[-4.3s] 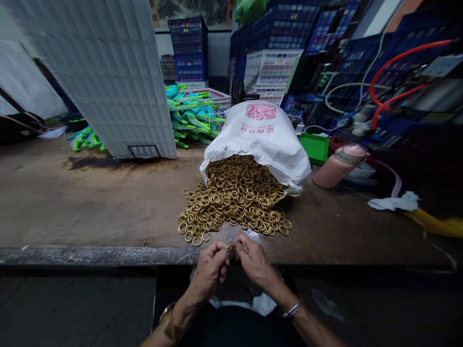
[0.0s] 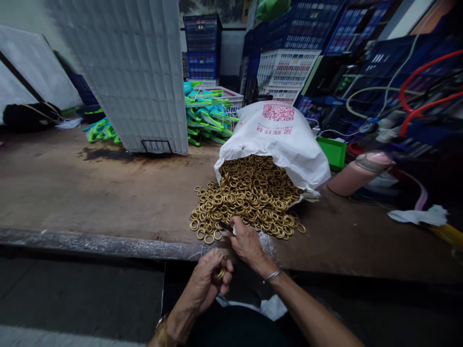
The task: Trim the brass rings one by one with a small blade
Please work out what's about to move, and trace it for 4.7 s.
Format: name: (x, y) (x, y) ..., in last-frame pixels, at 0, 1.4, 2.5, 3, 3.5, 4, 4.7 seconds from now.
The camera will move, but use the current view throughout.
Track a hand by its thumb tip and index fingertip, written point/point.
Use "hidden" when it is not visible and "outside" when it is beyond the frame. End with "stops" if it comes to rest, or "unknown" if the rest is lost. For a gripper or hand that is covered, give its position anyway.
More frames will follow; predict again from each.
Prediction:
small dark blade with pale handle: (229, 228) (250, 234) (255, 236) (256, 237) (239, 249) (233, 210) (226, 206)
handful of brass rings: (218, 275) hidden hidden hidden hidden (221, 267) (211, 257)
left hand: (223, 250)/(224, 259) (238, 245)/(243, 241) (243, 247)/(241, 255) (243, 248)/(240, 255) (239, 245)/(235, 252) (228, 249)/(227, 256) (216, 238)/(218, 244)
right hand: (234, 233)/(231, 224) (235, 242)/(237, 243) (245, 236)/(244, 249) (246, 237)/(247, 251) (252, 257)/(242, 248) (244, 213)/(239, 210) (237, 209)/(232, 206)

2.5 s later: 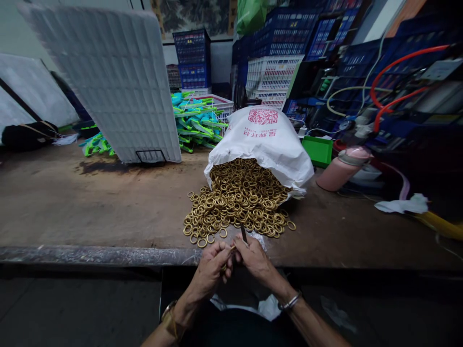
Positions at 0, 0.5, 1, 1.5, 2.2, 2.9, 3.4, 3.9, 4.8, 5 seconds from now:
small dark blade with pale handle: (244, 236) (245, 237) (232, 251) (224, 212) (218, 209) (240, 232) (234, 234) (233, 234) (230, 238) (237, 232)
handful of brass rings: hidden hidden hidden (211, 268) (202, 259) hidden hidden hidden hidden hidden
brass ring: (232, 248) (232, 248) (221, 248) hidden hidden hidden hidden hidden hidden hidden
left hand: (232, 247)/(231, 255) (232, 248)/(230, 255) (228, 245)/(226, 253) (216, 250)/(217, 258) (206, 240)/(209, 247) (223, 240)/(224, 246) (227, 242)/(227, 250) (224, 241)/(223, 250) (221, 246)/(219, 253) (220, 246)/(219, 253)
right hand: (234, 237)/(234, 249) (235, 237)/(237, 251) (244, 257)/(235, 250) (234, 215)/(230, 212) (228, 211)/(223, 208) (227, 242)/(231, 247) (224, 238)/(229, 246) (224, 235)/(223, 245) (242, 242)/(236, 238) (239, 235)/(236, 239)

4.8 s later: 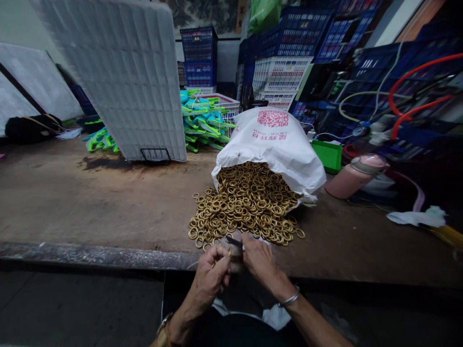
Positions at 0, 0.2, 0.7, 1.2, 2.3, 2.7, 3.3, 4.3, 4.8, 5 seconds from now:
small dark blade with pale handle: (237, 243) (245, 238) (238, 247) (242, 246) (227, 255) (233, 243) (239, 236) (251, 235) (232, 227) (229, 227)
left hand: (231, 254)/(228, 261) (231, 254)/(228, 261) (231, 253)/(228, 262) (229, 252)/(225, 259) (227, 250)/(223, 257) (227, 254)/(223, 261) (229, 253)/(226, 258) (235, 266)/(230, 276) unknown
right hand: (250, 249)/(243, 244) (247, 242)/(243, 245) (228, 245)/(230, 257) (233, 244)/(232, 252) (237, 253)/(230, 248) (247, 248)/(239, 243) (226, 239)/(231, 253) (241, 234)/(242, 245) (235, 231)/(235, 227) (238, 232)/(234, 227)

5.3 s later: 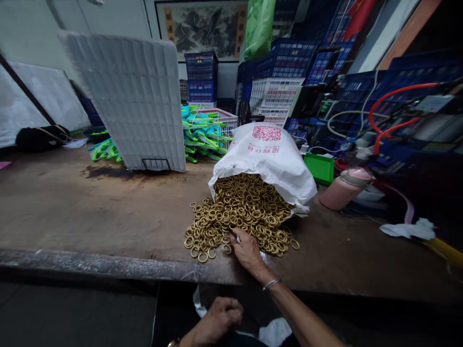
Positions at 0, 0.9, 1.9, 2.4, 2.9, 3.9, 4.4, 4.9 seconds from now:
small dark blade with pale handle: (235, 236) (257, 265) (272, 277) (264, 276) (249, 280) (226, 244) (230, 260) (242, 256)
brass ring: hidden (243, 272) (254, 292) (247, 289) (238, 279) (218, 279) hidden hidden
left hand: (240, 309)/(240, 319) (245, 267)/(241, 277) (253, 291)/(248, 290) (251, 295)/(249, 301) (240, 280)/(238, 288) (218, 275)/(219, 270) (223, 262)/(223, 268) (232, 270)/(234, 279)
right hand: (233, 237)/(230, 238) (245, 266)/(247, 273) (256, 280)/(256, 290) (248, 281)/(249, 291) (249, 282)/(242, 283) (230, 248)/(229, 244) (231, 264)/(227, 260) (231, 260)/(232, 274)

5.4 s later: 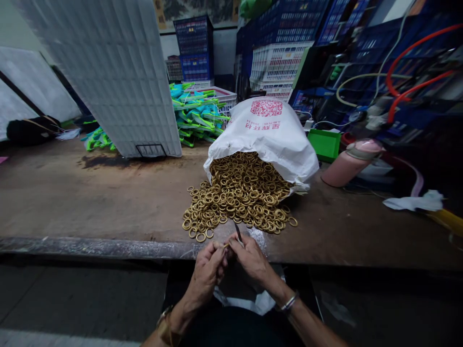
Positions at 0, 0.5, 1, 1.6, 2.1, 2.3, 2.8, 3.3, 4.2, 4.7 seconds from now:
small dark blade with pale handle: (239, 234) (228, 251) (229, 241) (220, 224) (241, 228) (243, 232) (242, 236) (240, 237) (238, 238) (235, 240)
brass ring: (226, 245) (217, 247) (227, 256) (209, 260) hidden hidden hidden hidden hidden hidden
brass ring: hidden hidden hidden hidden (227, 240) (227, 244) (228, 242) (228, 250) (221, 249) (220, 253)
left hand: (223, 245)/(223, 256) (224, 245)/(222, 255) (224, 256)/(225, 269) (210, 248)/(213, 250) (222, 240)/(221, 236) (227, 241)/(224, 249) (227, 241)/(227, 247) (224, 251)/(232, 246) (220, 255)/(226, 246) (219, 257)/(222, 260)
right hand: (230, 239)/(229, 248) (240, 260)/(227, 251) (239, 248)/(233, 245) (230, 226)/(225, 222) (229, 236)/(233, 242) (228, 240)/(234, 248) (229, 241)/(231, 249) (229, 255)/(231, 258) (224, 246)/(227, 256) (223, 246)/(225, 259)

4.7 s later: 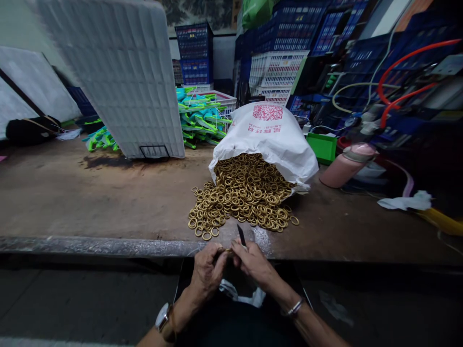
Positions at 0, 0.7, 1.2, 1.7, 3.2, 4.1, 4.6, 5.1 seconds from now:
small dark blade with pale handle: (242, 238) (244, 248) (234, 253) (216, 218) (217, 203) (203, 195) (187, 188) (199, 200)
brass ring: (228, 251) (233, 247) (224, 248) (202, 250) hidden hidden hidden hidden
left hand: (226, 254)/(230, 257) (231, 247)/(231, 258) (229, 249)/(227, 263) (202, 241)/(207, 254) (180, 228)/(182, 232) (186, 227)/(186, 228) stops
right hand: (230, 243)/(232, 257) (238, 245)/(237, 254) (245, 259)/(237, 254) (225, 218)/(217, 209) (224, 205)/(220, 202) (210, 197)/(207, 196) (193, 194)/(192, 190) (203, 201)/(203, 195)

